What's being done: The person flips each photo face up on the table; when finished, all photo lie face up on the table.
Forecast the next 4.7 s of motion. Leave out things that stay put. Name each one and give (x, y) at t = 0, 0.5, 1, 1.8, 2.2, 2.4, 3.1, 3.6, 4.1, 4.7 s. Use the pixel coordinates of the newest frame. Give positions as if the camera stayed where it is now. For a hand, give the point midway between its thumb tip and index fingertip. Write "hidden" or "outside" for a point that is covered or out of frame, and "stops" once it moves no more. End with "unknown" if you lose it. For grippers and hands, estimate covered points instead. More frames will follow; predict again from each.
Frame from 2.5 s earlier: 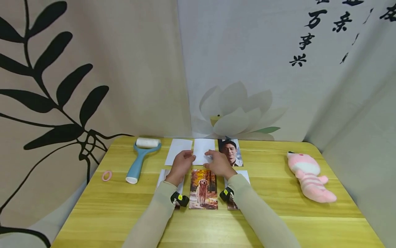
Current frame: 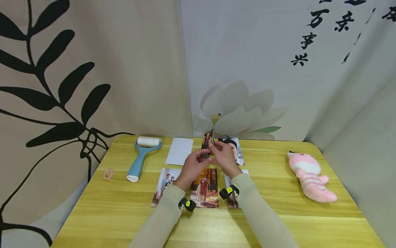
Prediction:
left hand: (208, 154) (205, 153) (191, 151) (192, 151) (193, 151) (193, 152) (194, 154) (192, 152) (179, 149) (169, 148)
right hand: (207, 143) (208, 145) (211, 144) (214, 146) (213, 151) (213, 151) (211, 153) (208, 151) (196, 150) (182, 152)

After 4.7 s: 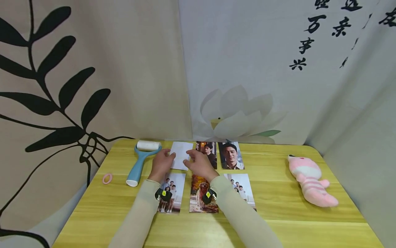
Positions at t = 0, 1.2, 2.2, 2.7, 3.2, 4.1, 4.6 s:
photo of a golden retriever: (180, 155) (177, 156) (178, 150) (179, 145) (190, 147) (195, 149) (191, 151)
left hand: (169, 151) (164, 154) (166, 153) (172, 149) (186, 150) (187, 152) (179, 156)
right hand: (181, 156) (175, 163) (177, 159) (179, 154) (188, 146) (198, 148) (196, 149)

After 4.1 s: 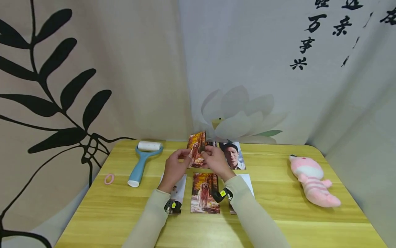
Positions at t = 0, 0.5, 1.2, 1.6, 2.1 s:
photo of a golden retriever: (196, 149) (192, 151) (186, 151) (181, 151) (180, 154)
left hand: (188, 153) (180, 157) (171, 155) (167, 154) (166, 155)
right hand: (199, 148) (197, 150) (195, 151) (190, 155) (188, 156)

